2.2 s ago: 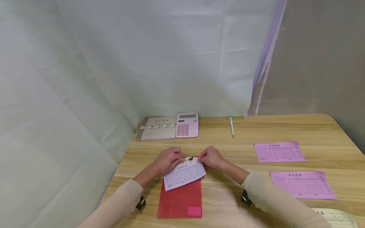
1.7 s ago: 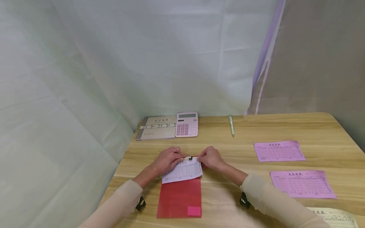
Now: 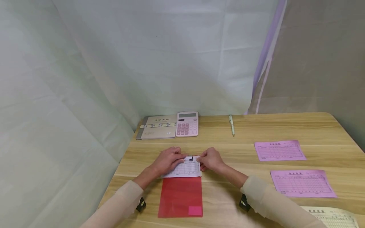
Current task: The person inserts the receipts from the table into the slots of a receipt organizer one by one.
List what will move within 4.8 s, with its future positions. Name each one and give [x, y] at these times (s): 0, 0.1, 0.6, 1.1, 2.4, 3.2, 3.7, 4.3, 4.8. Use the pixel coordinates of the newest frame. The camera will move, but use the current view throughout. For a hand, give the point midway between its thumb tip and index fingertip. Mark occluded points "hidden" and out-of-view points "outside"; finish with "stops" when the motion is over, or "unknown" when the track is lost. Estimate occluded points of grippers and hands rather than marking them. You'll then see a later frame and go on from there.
right hand: [191, 161] [191, 161] [191, 162] [191, 159] [216, 141] [283, 130] [290, 142] stops

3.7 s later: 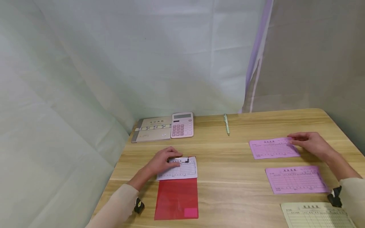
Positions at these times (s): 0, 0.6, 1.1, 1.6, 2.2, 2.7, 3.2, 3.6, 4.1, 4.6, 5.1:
pink receipt: [274, 148] [274, 148] [273, 148] [273, 148] [269, 149] [239, 153] [225, 174] [223, 176] [200, 173] [195, 177] [180, 176]
right hand: [284, 139] [284, 139] [285, 139] [286, 139] [279, 136] [247, 141] [232, 161] [230, 161] [208, 158] [201, 160] [187, 162]

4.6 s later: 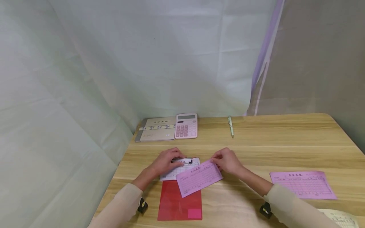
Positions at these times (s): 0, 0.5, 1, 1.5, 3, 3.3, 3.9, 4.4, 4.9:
pink receipt: [199, 178] [183, 176] [183, 177] [181, 172] [180, 169] stops
right hand: [205, 162] [191, 163] [191, 163] [191, 162] [190, 162] [192, 159] [191, 167] stops

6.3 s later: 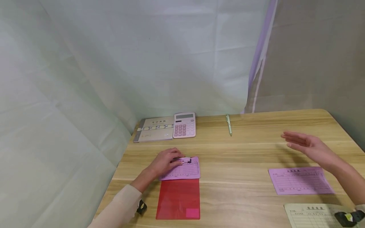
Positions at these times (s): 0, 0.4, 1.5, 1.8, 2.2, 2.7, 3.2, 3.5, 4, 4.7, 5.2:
pink receipt: [301, 181] [301, 181] [296, 174] [277, 165] [245, 164] [227, 169] [226, 171] [226, 172] [226, 169] [201, 165] [194, 174]
right hand: [281, 138] [303, 154] [305, 157] [283, 148] [251, 148] [235, 156] [235, 160] [234, 158] [234, 157] [211, 151] [202, 161]

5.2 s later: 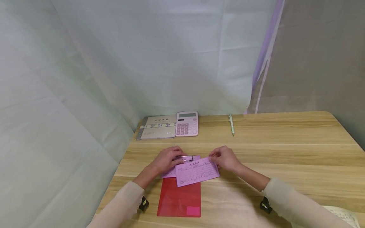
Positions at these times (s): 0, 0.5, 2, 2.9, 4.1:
pink receipt: [197, 172] [188, 173] [181, 168] stops
right hand: [204, 160] [195, 160] [191, 161] stops

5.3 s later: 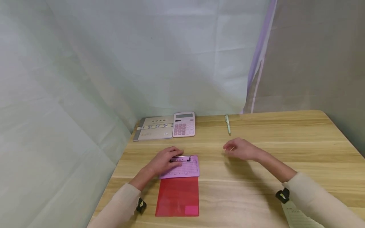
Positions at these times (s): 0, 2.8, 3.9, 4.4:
pale yellow receipt: [300, 217] [305, 192] [234, 166] [233, 166]
right hand: [219, 152] [310, 177] [237, 157] [240, 151]

